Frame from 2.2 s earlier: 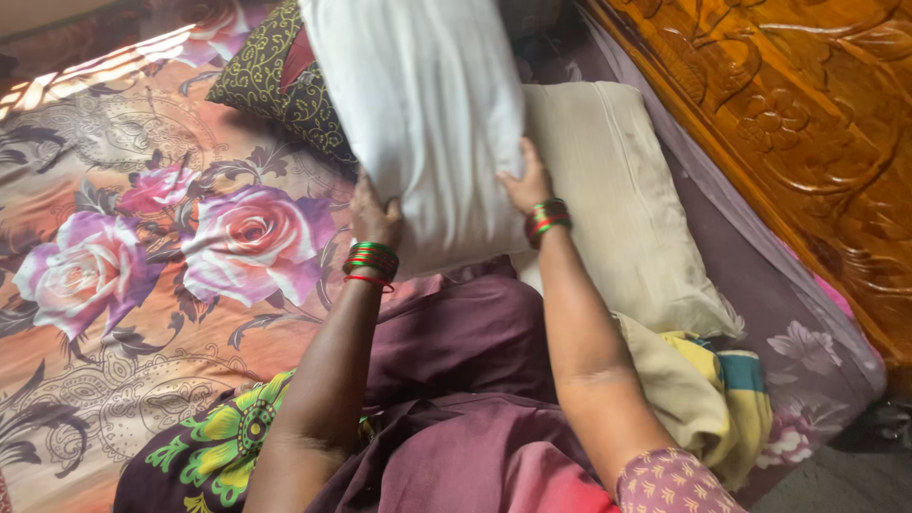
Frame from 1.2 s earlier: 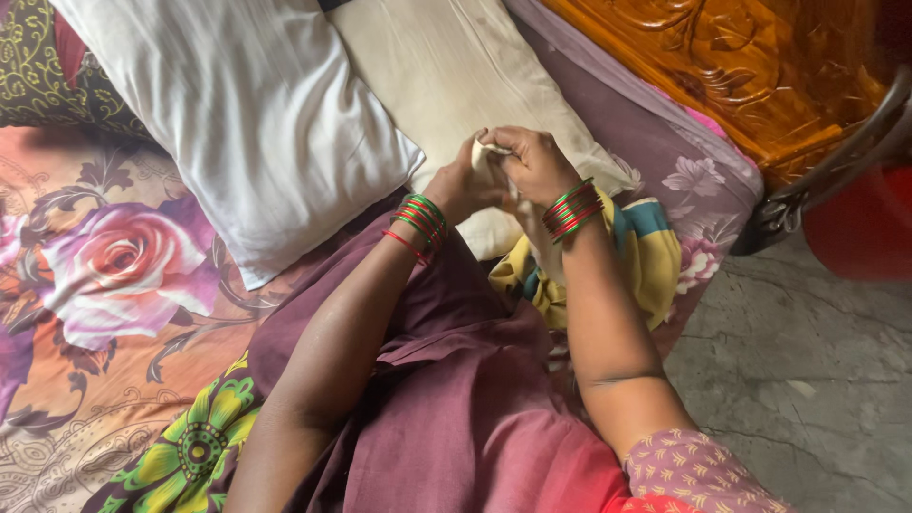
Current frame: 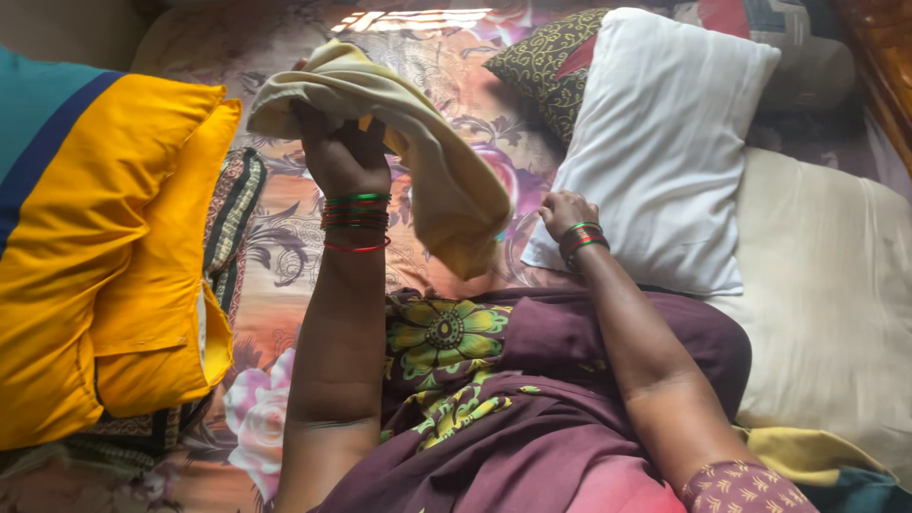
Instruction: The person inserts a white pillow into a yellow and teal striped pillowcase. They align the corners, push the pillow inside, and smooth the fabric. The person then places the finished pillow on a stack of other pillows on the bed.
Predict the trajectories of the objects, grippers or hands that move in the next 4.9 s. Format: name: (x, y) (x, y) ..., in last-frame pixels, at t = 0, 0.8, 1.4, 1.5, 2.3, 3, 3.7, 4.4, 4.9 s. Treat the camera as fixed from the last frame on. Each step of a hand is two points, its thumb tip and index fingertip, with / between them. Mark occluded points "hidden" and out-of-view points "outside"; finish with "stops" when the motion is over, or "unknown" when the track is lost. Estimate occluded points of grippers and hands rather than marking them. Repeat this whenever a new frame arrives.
yellow and teal striped pillowcase: (413, 135) (515, 154) (486, 158) (479, 156) (459, 179) (464, 164) (463, 169) (428, 26) (431, 110)
left hand: (309, 106)/(324, 78) (428, 182)/(431, 166) (348, 85)/(354, 67) (346, 83)/(349, 61) (437, 245)/(416, 233) (436, 234)/(431, 233) (419, 188)/(421, 184) (291, 42)/(298, 20) (392, 199)/(369, 185)
right hand: (538, 209)/(542, 206) (551, 144)/(546, 132) (634, 126)/(624, 122) (626, 119)/(616, 116) (491, 252)/(493, 232) (561, 205)/(570, 181) (558, 219)/(542, 207) outside (541, 182)/(541, 156)

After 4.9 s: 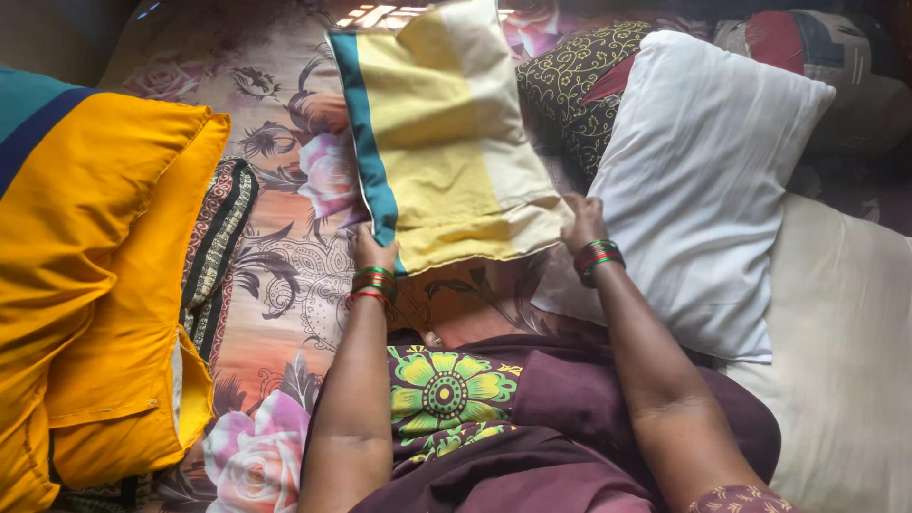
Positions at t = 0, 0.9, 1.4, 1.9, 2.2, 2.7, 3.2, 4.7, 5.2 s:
white pillow: (694, 192) (694, 192) (694, 192) (694, 192) (704, 169) (694, 194) (733, 190) (676, 321) (648, 288)
yellow and teal striped pillowcase: (442, 143) (437, 149) (437, 155) (436, 169) (436, 169) (436, 169) (436, 169) (424, 153) (428, 146)
left hand: (395, 236)/(369, 220) (410, 243)/(416, 236) (414, 251)/(413, 247) (566, 245)/(556, 215) (588, 227)/(560, 195) (612, 236)/(587, 204) (683, 285)/(654, 243) (485, 235)/(492, 234) (470, 197)/(489, 182)
right hand: (565, 222)/(567, 193) (538, 208)/(533, 207) (550, 218)/(547, 218) (658, 229)/(674, 211) (728, 217)/(761, 212) (724, 223)/(723, 244) (808, 167)/(834, 171) (550, 223)/(584, 207) (512, 244)/(512, 234)

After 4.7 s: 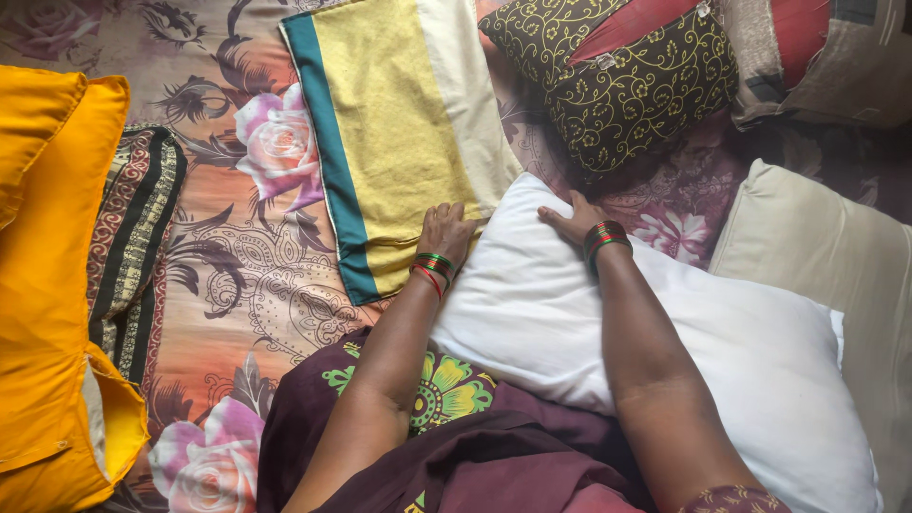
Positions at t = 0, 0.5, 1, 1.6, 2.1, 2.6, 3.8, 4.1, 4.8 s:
white pillow: (670, 335) (643, 312) (597, 256) (600, 261) (587, 242) (543, 231) (568, 215) (567, 219) (571, 248)
yellow and teal striped pillowcase: (399, 135) (404, 127) (411, 92) (411, 106) (407, 87) (394, 87) (415, 98) (418, 84) (402, 101)
left hand: (469, 227)/(477, 224) (451, 185)/(473, 168) (446, 177)/(449, 167) (391, 218)/(381, 210) (419, 202)/(418, 197) (391, 194)/(394, 193) (443, 229)/(436, 223) (461, 202)/(451, 176) (470, 146)/(461, 114)
right hand: (538, 212)/(575, 192) (498, 238)/(497, 224) (563, 144)/(574, 141) (463, 268)/(447, 219) (483, 181)/(473, 153) (440, 247)/(419, 210) (473, 204)/(470, 184) (568, 155)/(587, 141) (541, 198)/(565, 159)

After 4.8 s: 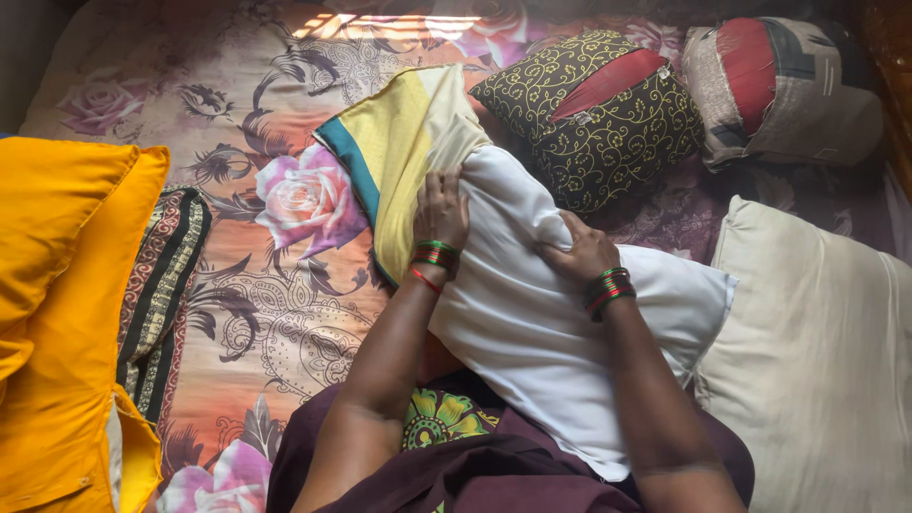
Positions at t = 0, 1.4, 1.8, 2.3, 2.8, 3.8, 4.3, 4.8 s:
white pillow: (563, 306) (550, 328) (548, 292) (553, 276) (543, 264) (556, 272) (552, 287) (538, 310)
yellow and teal striped pillowcase: (399, 157) (417, 193) (436, 202) (437, 179) (433, 173) (439, 195) (439, 192) (439, 215)
left hand: (464, 199)/(456, 170) (506, 207)/(506, 206) (518, 275)/(526, 270) (440, 282)/(423, 268) (427, 253)/(426, 249) (495, 278)/(488, 259) (517, 210)/(514, 181) (554, 217)/(551, 220)
right hand: (534, 249)/(557, 211) (509, 278)/(527, 223) (564, 261)/(582, 230) (473, 285)/(486, 245) (457, 296)/(452, 252) (574, 221)/(592, 204) (551, 250)/(582, 214) (534, 292)/(543, 261)

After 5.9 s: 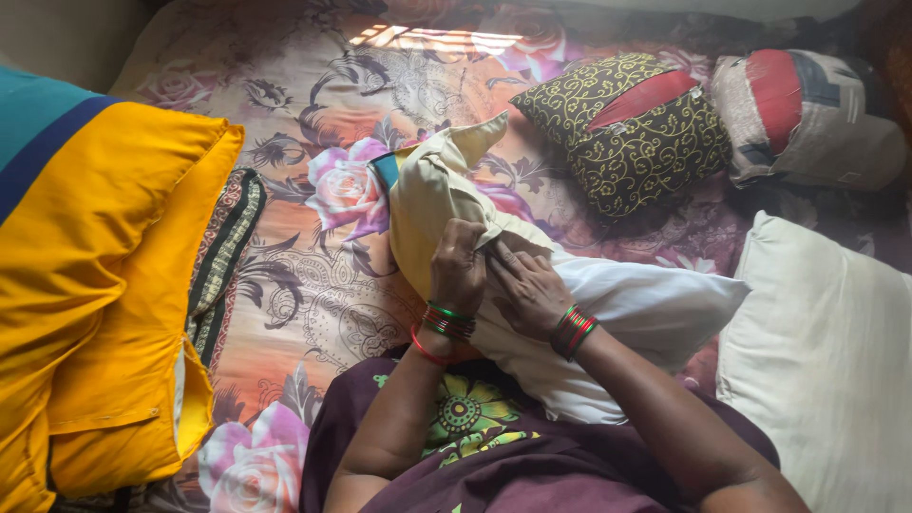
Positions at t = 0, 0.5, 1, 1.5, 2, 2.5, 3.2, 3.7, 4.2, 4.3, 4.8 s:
white pillow: (563, 285) (550, 268) (558, 266) (558, 251) (552, 254) (567, 229) (536, 225) (525, 233) (539, 255) (541, 256) (529, 262)
yellow and teal striped pillowcase: (442, 200) (432, 205) (458, 217) (483, 188) (482, 202) (483, 179) (467, 178) (474, 174) (472, 193) (475, 194) (480, 199)
left hand: (478, 244)/(483, 228) (473, 247)/(476, 234) (541, 275)/(541, 267) (508, 284)/(495, 268) (469, 322)/(451, 297) (478, 263)/(462, 242) (501, 283)/(501, 258) (480, 260)/(464, 251) (495, 279)/(498, 275) (503, 293)/(503, 290) (516, 272)/(514, 260)
right hand: (498, 303)/(489, 257) (484, 283)/(484, 276) (479, 268)/(481, 245) (558, 269)/(579, 237) (496, 324)/(496, 282) (530, 254)/(526, 229) (514, 223)/(512, 200) (500, 263)/(500, 246) (480, 296)/(481, 259) (484, 297)/(483, 260) (554, 248)/(581, 218)

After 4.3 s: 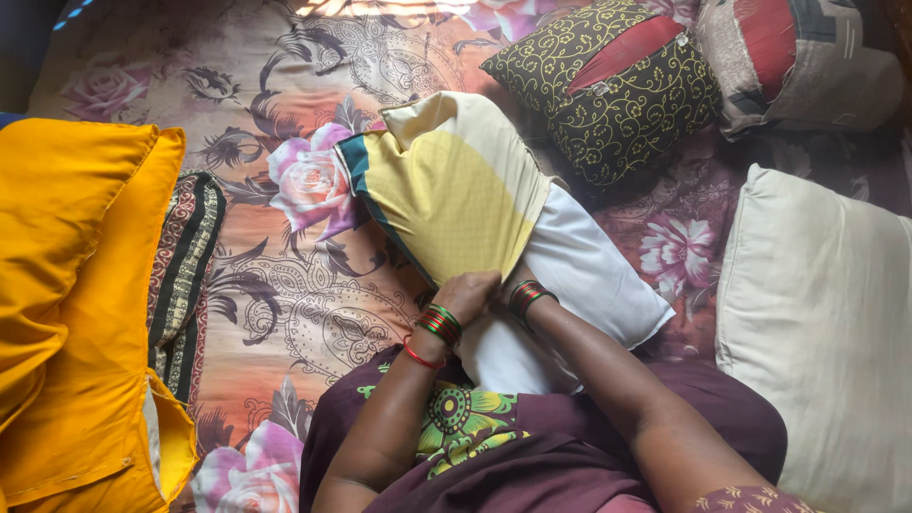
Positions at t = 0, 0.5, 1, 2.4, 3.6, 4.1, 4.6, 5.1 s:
white pillow: (527, 242) (515, 249) (513, 257) (508, 260) (509, 228) (496, 232) (504, 223) (501, 233)
yellow and teal striped pillowcase: (449, 185) (455, 189) (444, 187) (462, 191) (465, 179) (465, 187) (477, 180) (466, 199)
left hand: (491, 287)/(490, 284) (503, 262)/(499, 251) (527, 184)/(526, 179) (439, 263)/(430, 257) (444, 253)/(444, 234) (452, 269)/(454, 251) (532, 283)/(520, 260) (574, 230)/(576, 213)
right hand: (473, 291)/(467, 252) (540, 230)/(565, 194) (530, 254)/(544, 212) (440, 332)/(434, 307) (463, 257)/(463, 245) (464, 282)/(462, 268) (586, 244)/(596, 228) (560, 276)/(557, 254)

